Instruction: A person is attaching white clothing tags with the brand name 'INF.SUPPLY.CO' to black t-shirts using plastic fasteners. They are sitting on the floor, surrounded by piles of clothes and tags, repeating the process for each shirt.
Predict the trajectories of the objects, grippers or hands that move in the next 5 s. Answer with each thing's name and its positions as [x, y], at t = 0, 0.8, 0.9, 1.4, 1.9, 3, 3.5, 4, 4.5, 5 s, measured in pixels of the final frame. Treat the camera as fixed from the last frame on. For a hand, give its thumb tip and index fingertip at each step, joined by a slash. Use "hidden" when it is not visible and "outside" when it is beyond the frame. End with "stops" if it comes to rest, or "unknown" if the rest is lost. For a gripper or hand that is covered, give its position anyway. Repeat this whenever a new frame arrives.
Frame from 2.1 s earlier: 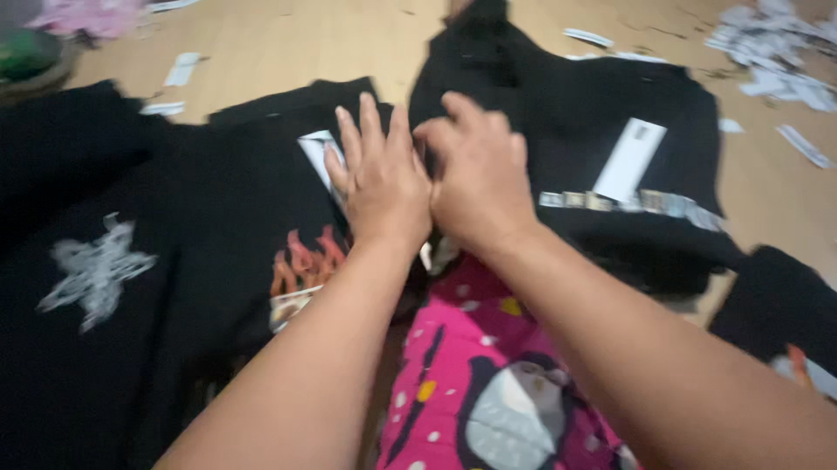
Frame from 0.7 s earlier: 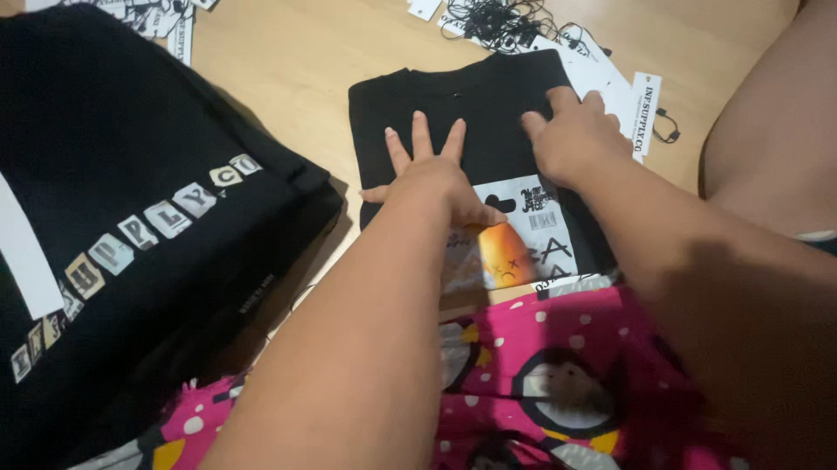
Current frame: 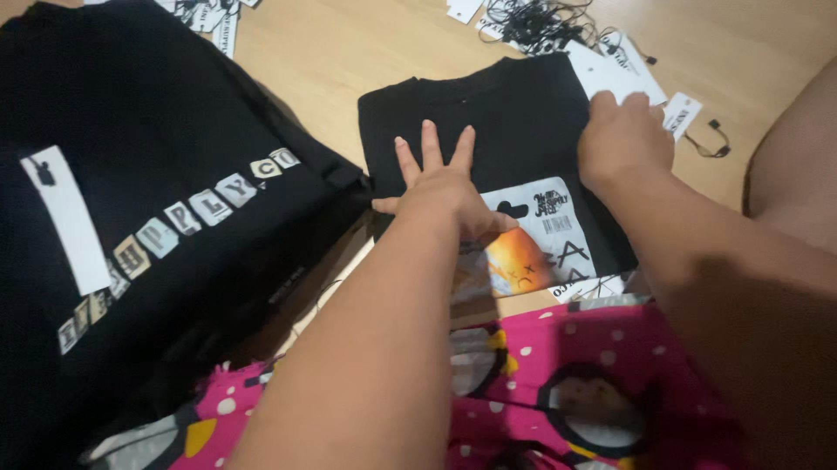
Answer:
white tag without string: hidden [427, 112] [399, 124] [455, 140] [479, 130] [460, 139] [467, 137] [457, 131] [474, 136] [470, 130]
white tag with black string fastener: hidden hidden hidden hidden hidden [402, 389] [398, 357] [399, 367] [512, 253] [494, 267]
left hand: [517, 230]/[467, 131] [440, 161]/[438, 135] [422, 135]/[397, 130] [463, 209]/[455, 194] [502, 229]/[499, 189] [481, 197]/[490, 184] [425, 179]/[435, 174] [456, 204]/[462, 201] [475, 207]/[466, 189] [460, 233]/[454, 173]
right hand: [608, 148]/[603, 119] [460, 139]/[450, 113] [443, 139]/[429, 121] [484, 163]/[475, 133] [526, 143]/[517, 115] [473, 170]/[454, 158] [511, 160]/[484, 154] [468, 172]/[448, 167] [592, 119]/[560, 84] [477, 161]/[472, 151]

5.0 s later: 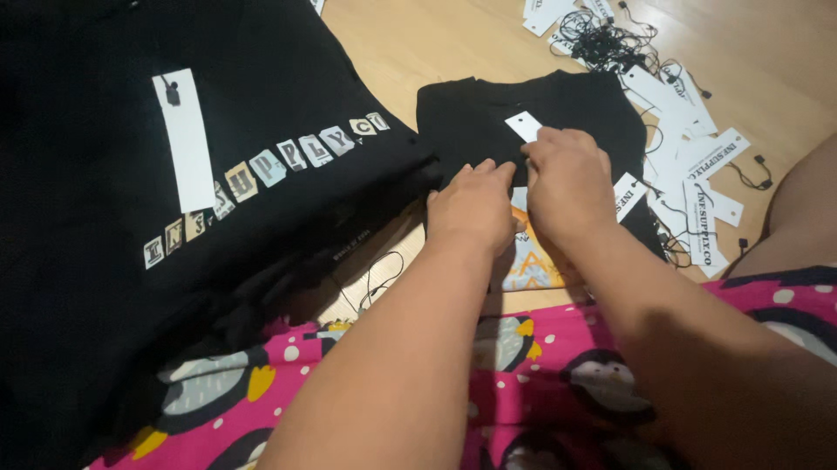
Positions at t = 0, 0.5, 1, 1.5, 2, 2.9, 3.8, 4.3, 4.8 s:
white tag without string: [530, 131] [666, 129] [673, 137] stops
white tag with black string fastener: [626, 196] [626, 196] [562, 210] [507, 223] [487, 295] [512, 279] [532, 196] [538, 178] [540, 185]
left hand: [511, 221]/[512, 166] [514, 222]/[510, 164] [521, 182]/[511, 168] [520, 173]/[507, 166] [499, 218]/[510, 208] [519, 166]/[515, 158] [521, 119]/[512, 124] [520, 105]/[515, 120] [519, 100]/[519, 107]
right hand: [533, 159]/[526, 151] [643, 152]/[665, 120] [556, 188]/[547, 188] [501, 177]/[510, 159] [578, 63]/[584, 35] [542, 161]/[538, 160] [551, 110]/[542, 120] [546, 104]/[537, 114] [544, 104]/[537, 107]

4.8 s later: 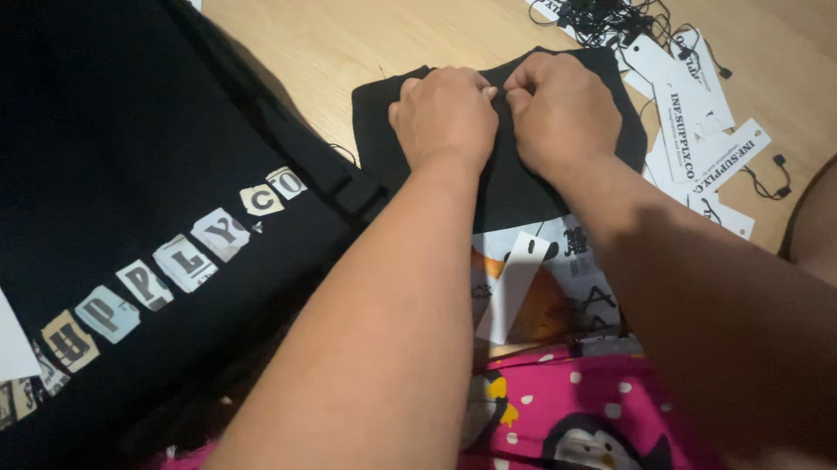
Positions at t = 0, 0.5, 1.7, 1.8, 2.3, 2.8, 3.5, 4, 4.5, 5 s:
left hand: [489, 88]/[488, 94] [487, 98]/[486, 93] [482, 97]/[490, 100] [477, 101]/[487, 104] [476, 108]/[478, 109] [492, 117]/[486, 104] [467, 105]/[480, 110] [477, 115]/[485, 111] [473, 107]/[474, 110] [478, 108]/[481, 112]
right hand: [520, 94]/[511, 98] [519, 95]/[508, 99] [510, 96]/[501, 97] [513, 94]/[502, 96] [515, 109]/[504, 114] [517, 103]/[510, 101] [513, 106]/[506, 108] [505, 107]/[495, 107] [510, 107]/[505, 106] [506, 107]/[503, 118]

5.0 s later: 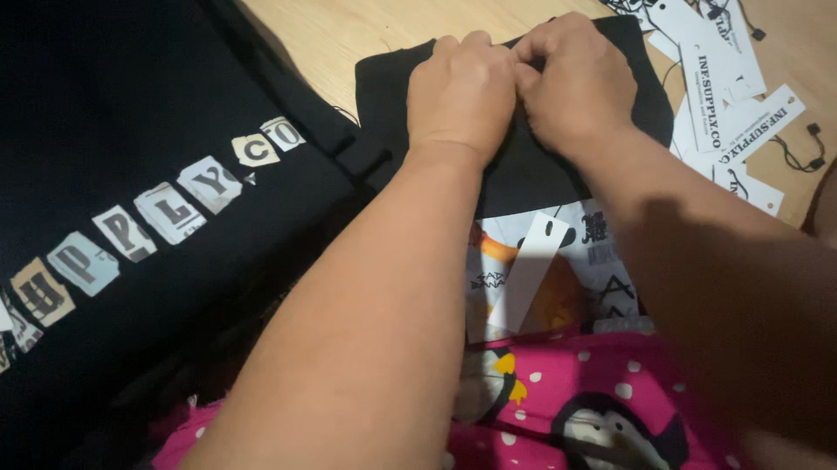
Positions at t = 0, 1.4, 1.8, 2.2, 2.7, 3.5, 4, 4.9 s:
left hand: [488, 74]/[491, 79] [486, 71]/[490, 77] [488, 72]/[491, 80] [483, 77]/[491, 81] [497, 62]/[512, 57] [487, 77]/[473, 57] [484, 78]/[483, 71] [491, 82]/[497, 78]
right hand: [519, 70]/[515, 83] [516, 73]/[516, 81] [519, 74]/[522, 82] [533, 76]/[527, 86] [536, 80]/[536, 90] [532, 78]/[527, 88] [526, 74]/[522, 83] [505, 82]/[506, 74]

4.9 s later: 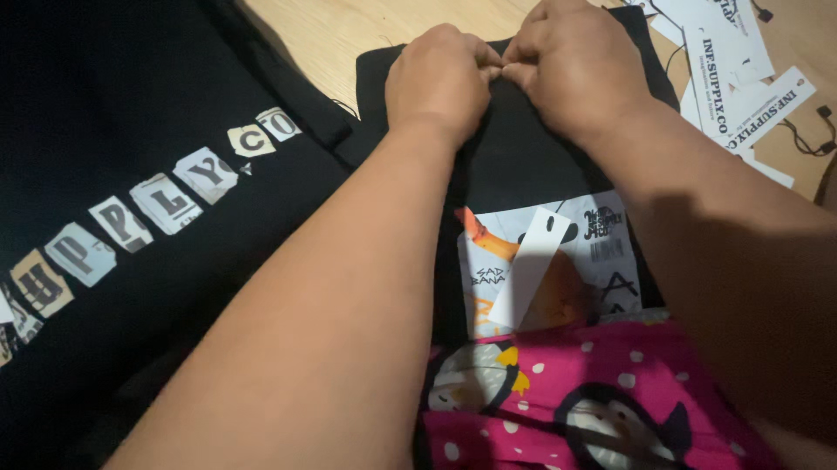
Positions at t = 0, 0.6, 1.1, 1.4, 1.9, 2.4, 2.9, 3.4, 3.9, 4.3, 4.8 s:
left hand: [493, 72]/[499, 68] [488, 67]/[495, 67] [496, 64]/[495, 70] [486, 63]/[496, 66] [501, 65]/[498, 75] [513, 69]/[495, 78] [499, 70]/[496, 73] [503, 80]/[493, 72] [499, 75]/[491, 73] stops
right hand: [507, 72]/[508, 64] [512, 69]/[518, 72] [531, 59]/[533, 74] [527, 63]/[523, 69] [526, 62]/[523, 63] [530, 61]/[523, 59] [529, 67]/[525, 70] [519, 71]/[516, 70] [523, 63]/[522, 72] [525, 67]/[522, 71] [529, 64]/[528, 68]

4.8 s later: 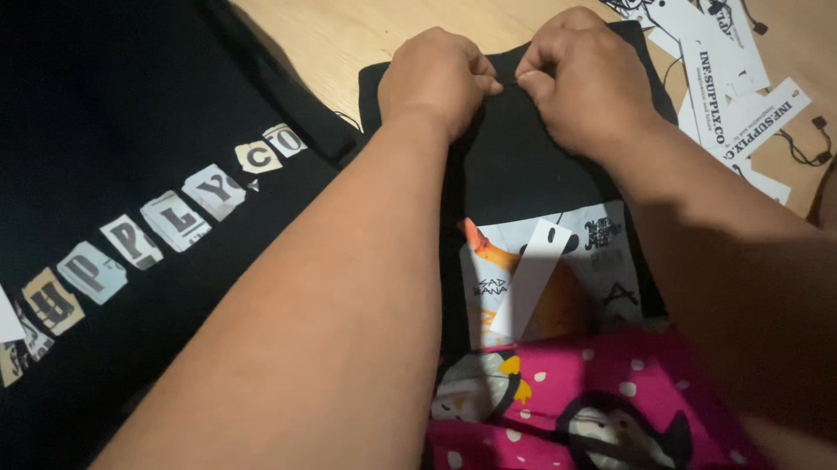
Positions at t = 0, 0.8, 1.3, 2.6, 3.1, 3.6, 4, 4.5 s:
black t-shirt with banana print: [521, 189] [521, 189] [521, 189] [560, 212] [567, 228] [555, 242] [555, 246] [553, 248]
white tag with black string fastener: [531, 278] [529, 279] [529, 279] [536, 303] [535, 314] [531, 318] [531, 324] [530, 325]
left hand: [495, 88]/[489, 86] [494, 87]/[489, 87] [493, 88]/[486, 90] [551, 168]/[557, 68] [549, 210]/[557, 105] [534, 220]/[540, 113] [530, 235]/[538, 122] [559, 254]/[547, 128]
right hand: [527, 77]/[527, 81] [513, 77]/[511, 83] [515, 76]/[512, 85] [580, 144]/[576, 147] [579, 184]/[573, 181] [580, 206]/[570, 200] stops

